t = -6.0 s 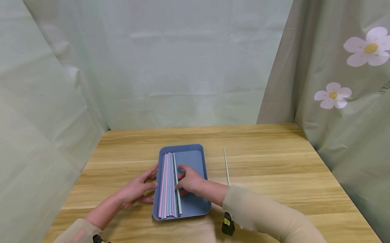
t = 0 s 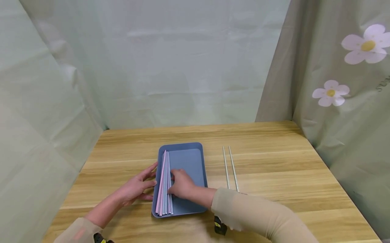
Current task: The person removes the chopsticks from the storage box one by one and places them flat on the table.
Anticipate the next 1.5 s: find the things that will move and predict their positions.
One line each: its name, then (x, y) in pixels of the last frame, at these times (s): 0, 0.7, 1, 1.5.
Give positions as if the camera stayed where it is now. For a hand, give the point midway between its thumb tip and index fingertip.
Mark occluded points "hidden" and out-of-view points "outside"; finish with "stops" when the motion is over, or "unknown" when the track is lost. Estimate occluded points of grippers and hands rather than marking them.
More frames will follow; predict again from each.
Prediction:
light blue chopstick: (170, 182) (175, 179) (181, 176) (184, 169)
right hand: (162, 183) (168, 178) (175, 178) (175, 167)

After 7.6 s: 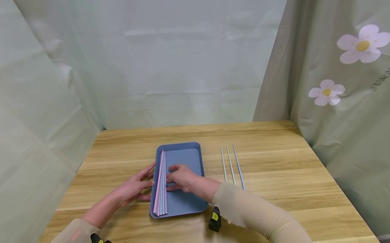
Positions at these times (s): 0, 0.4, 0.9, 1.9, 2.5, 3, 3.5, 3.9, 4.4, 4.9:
purple chopstick: hidden (164, 183) (166, 181) (186, 168) (217, 161) (243, 160) (251, 169) (252, 172) stops
right hand: (160, 175) (157, 178) (159, 174) (179, 159) (209, 152) (235, 152) (242, 161) (242, 165) (241, 167) (241, 168)

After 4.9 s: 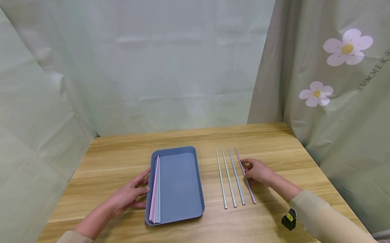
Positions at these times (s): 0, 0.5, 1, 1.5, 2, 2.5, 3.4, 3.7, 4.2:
pink chopstick: (154, 188) (154, 188) (154, 188) (154, 188) (156, 188) (160, 187) (194, 166) (205, 163) (234, 161)
right hand: (237, 170) (226, 159) (169, 172) (151, 176) (150, 179) (152, 177) (185, 156) (196, 153) (225, 152)

